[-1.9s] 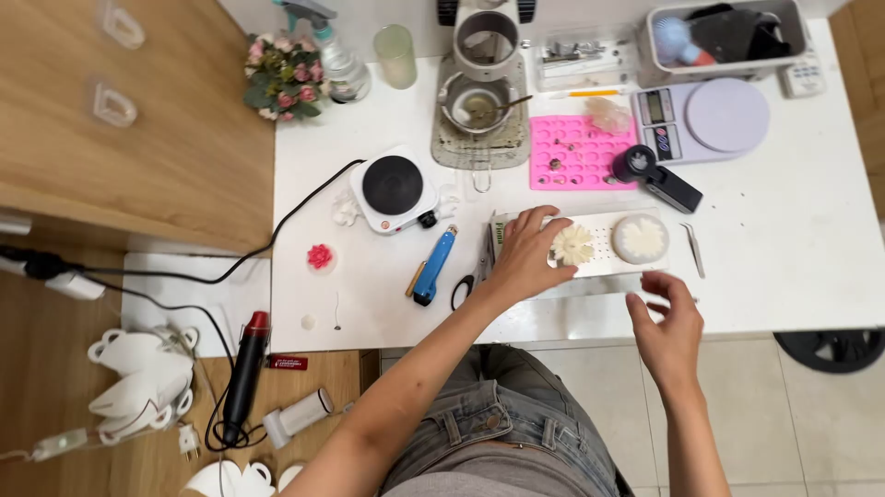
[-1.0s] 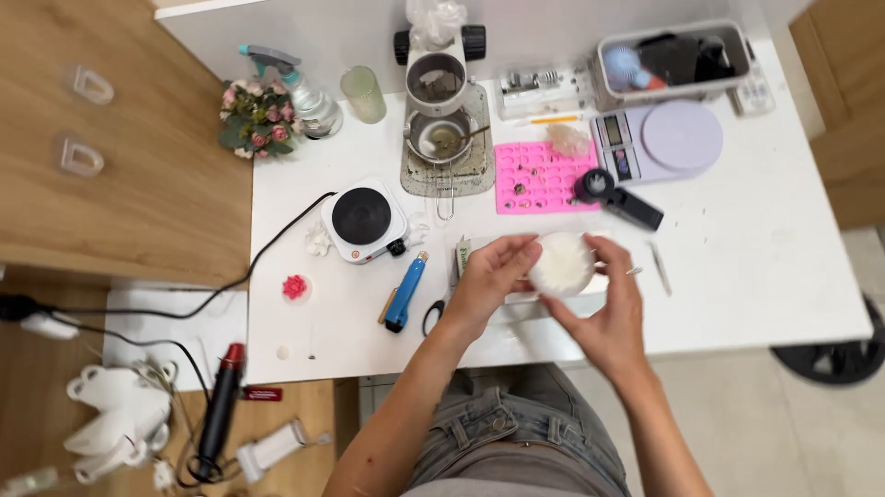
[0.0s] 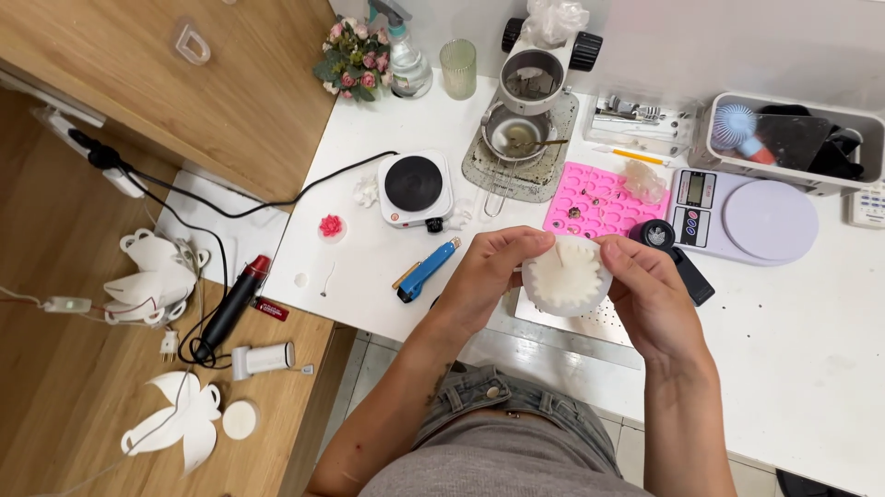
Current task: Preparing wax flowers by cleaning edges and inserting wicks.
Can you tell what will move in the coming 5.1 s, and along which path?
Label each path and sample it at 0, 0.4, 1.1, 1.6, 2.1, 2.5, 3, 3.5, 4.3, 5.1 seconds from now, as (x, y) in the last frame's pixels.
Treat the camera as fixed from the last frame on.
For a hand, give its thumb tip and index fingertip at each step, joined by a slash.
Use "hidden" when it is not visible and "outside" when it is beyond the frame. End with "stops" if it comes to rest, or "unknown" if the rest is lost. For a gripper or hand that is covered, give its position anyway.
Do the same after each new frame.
round translucent silicone mold: (566, 277) (576, 249) (576, 240) (582, 221) (594, 223) (590, 212) (578, 225) (566, 231) (590, 228) (594, 208)
white wax flower: (566, 273) (577, 246) (576, 238) (582, 219) (595, 220) (590, 209) (578, 221) (566, 227) (586, 227) (591, 229)
left hand: (543, 240)/(559, 247) (554, 204)/(579, 217) (547, 188)/(568, 208) (564, 189)/(580, 201) (557, 180)/(595, 199) (553, 175)/(586, 189) (556, 184)/(587, 200) (556, 187)/(576, 203) (560, 184)/(577, 197) (554, 175)/(599, 187)
right hand: (612, 244)/(585, 247) (633, 225)/(597, 228) (619, 220)/(592, 220) (625, 221)/(605, 222) (654, 213)/(612, 206) (638, 213)/(615, 209) (615, 234)/(602, 221) (615, 230)/(591, 219) (627, 227)/(613, 225) (584, 239)/(596, 219)

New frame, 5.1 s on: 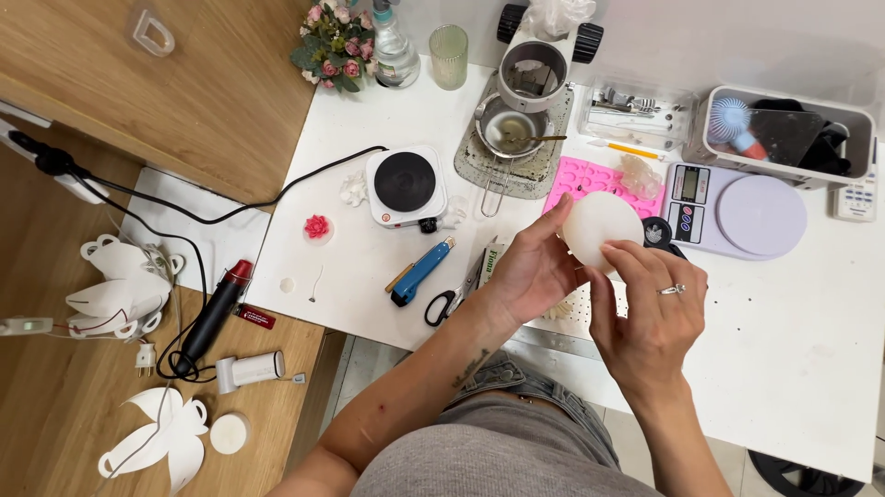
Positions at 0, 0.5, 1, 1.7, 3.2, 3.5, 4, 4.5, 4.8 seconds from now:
round translucent silicone mold: (603, 231) (627, 236) (695, 244) (670, 322) hidden hidden hidden hidden hidden
left hand: (559, 194)/(605, 204) (609, 266)/(624, 242) (611, 268)/(628, 242) (576, 231)/(615, 231) (579, 251)/(585, 239) (594, 266)/(594, 227) (598, 277)/(598, 233) (601, 274)/(601, 237) (600, 279)/(602, 240)
right hand: (595, 266)/(610, 248) (645, 254)/(658, 237) (727, 260)/(735, 244) (714, 295)/(714, 287) (620, 272)/(647, 226) (615, 275)/(650, 227) (635, 265)/(650, 235) stops

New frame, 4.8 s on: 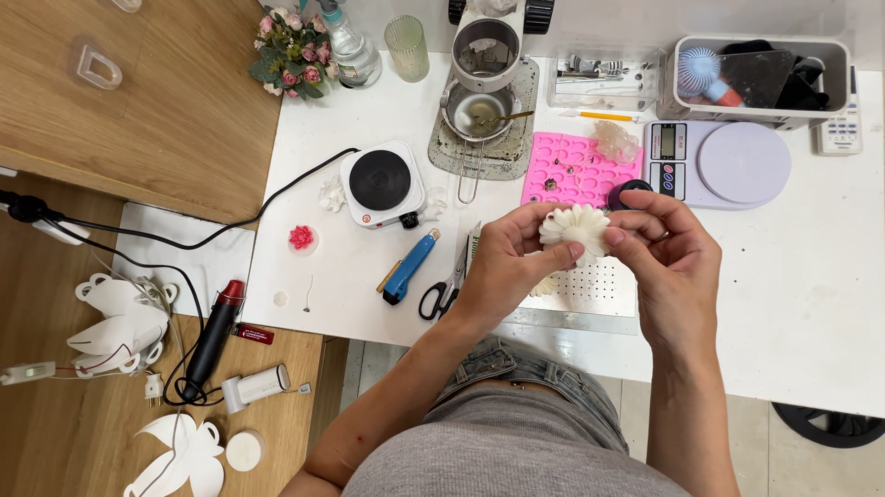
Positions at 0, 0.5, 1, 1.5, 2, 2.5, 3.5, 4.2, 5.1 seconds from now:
white wax flower: (575, 232) (586, 233) (589, 223) (585, 227) (584, 228) (584, 230) (613, 281) stops
left hand: (575, 250)/(575, 211) (552, 219)/(573, 212) (554, 219)/(574, 203) (555, 220)/(572, 211) (558, 225)/(570, 212) (575, 249)/(574, 205) (609, 276)/(606, 249) (525, 283)/(527, 256) (533, 289)/(529, 252)
right hand: (613, 231)/(626, 197) (605, 239)/(604, 215) (588, 252)/(603, 202) (596, 243)/(600, 210) (612, 228)/(604, 209) (615, 223)/(605, 216) (635, 281)/(630, 274) (598, 288)/(600, 268) (609, 289)/(616, 262)

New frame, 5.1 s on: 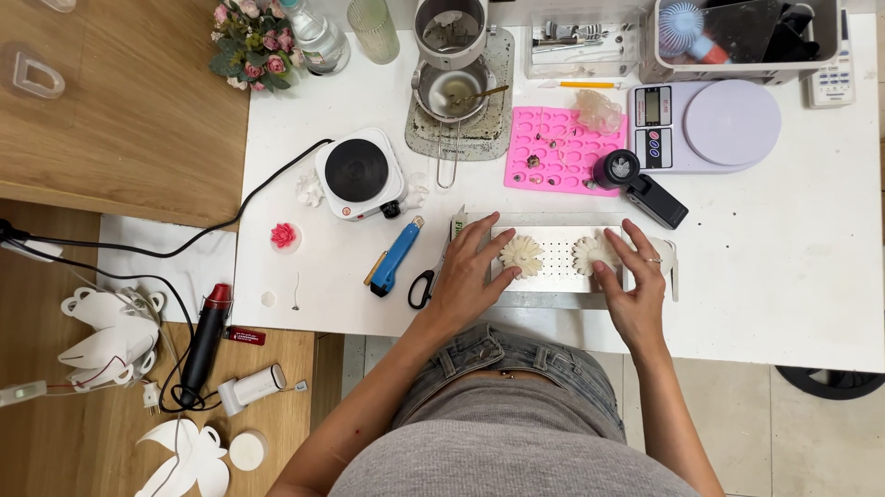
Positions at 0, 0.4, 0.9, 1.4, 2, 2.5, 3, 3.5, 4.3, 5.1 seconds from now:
white wax flower: (595, 254) (586, 258) (586, 252) (585, 268) (602, 247) (605, 258) (597, 252) (585, 228) (566, 243) (594, 255)
left hand: (518, 272)/(511, 234) (483, 267)/(479, 256) (508, 261)/(507, 246) (559, 255)/(562, 236) (581, 245)/(584, 216) (587, 255)/(591, 230) (574, 243)/(580, 220) (562, 232)/(569, 202) (560, 232)/(568, 215) (522, 229)/(520, 193)
right hand: (596, 266)/(602, 238) (591, 252)/(597, 250) (559, 275)/(605, 230) (577, 272)/(608, 240) (617, 242)/(620, 212) (620, 240)/(621, 219) (620, 234)/(614, 208) (590, 255)/(623, 188) (595, 249)/(606, 198) (618, 248)/(617, 218)

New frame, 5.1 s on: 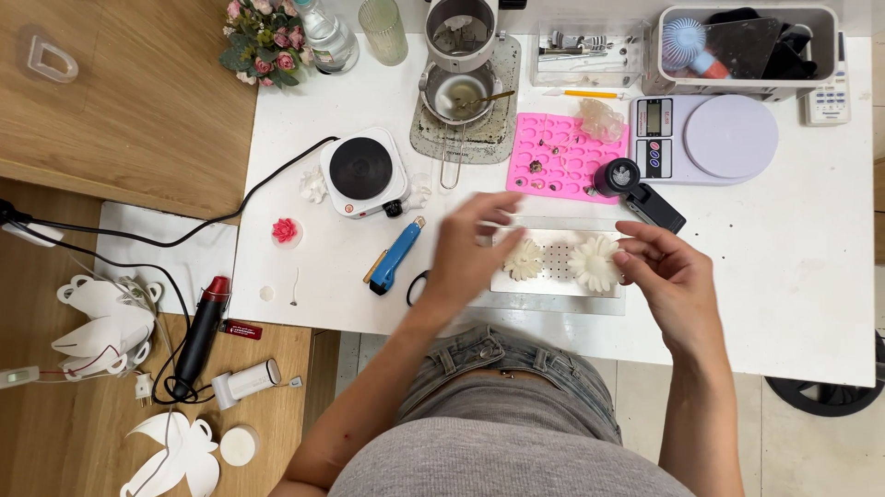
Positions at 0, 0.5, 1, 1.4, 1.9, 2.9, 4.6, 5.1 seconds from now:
white wax flower: (596, 262) (582, 258) (581, 256) (561, 255) stops
left hand: (526, 235)/(525, 199) (481, 244)/(481, 239) (489, 250)/(494, 227) (493, 244)/(499, 227) (475, 238)/(482, 229) (384, 486)/(386, 390) outside/(306, 402) (298, 494)/(308, 395)
right hand: (619, 256)/(619, 227) (600, 256)/(599, 239) (609, 258)/(613, 244) (607, 255)/(607, 241) (607, 254)/(608, 243) (595, 303)/(600, 290) unknown

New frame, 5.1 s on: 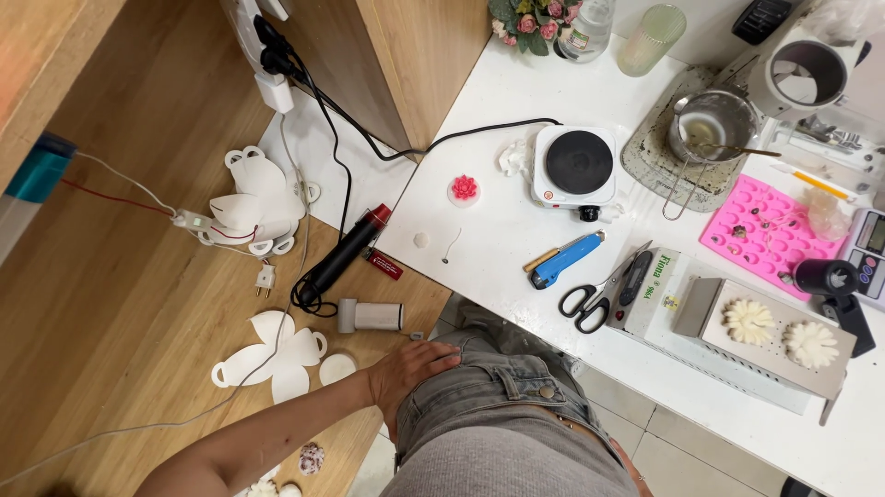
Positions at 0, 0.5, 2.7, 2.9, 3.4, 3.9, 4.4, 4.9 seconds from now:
wooden-handled awl: (541, 258) (541, 258) (547, 250) (556, 243) (785, 386) (884, 360) outside (870, 337)
left hand: (404, 450)/(458, 357) (410, 293)/(414, 251) (539, 260)/(538, 248) (555, 262)/(550, 238) (790, 356)/(770, 358) (761, 365)/(769, 295) (758, 346)/(748, 295) (759, 344)/(746, 295)

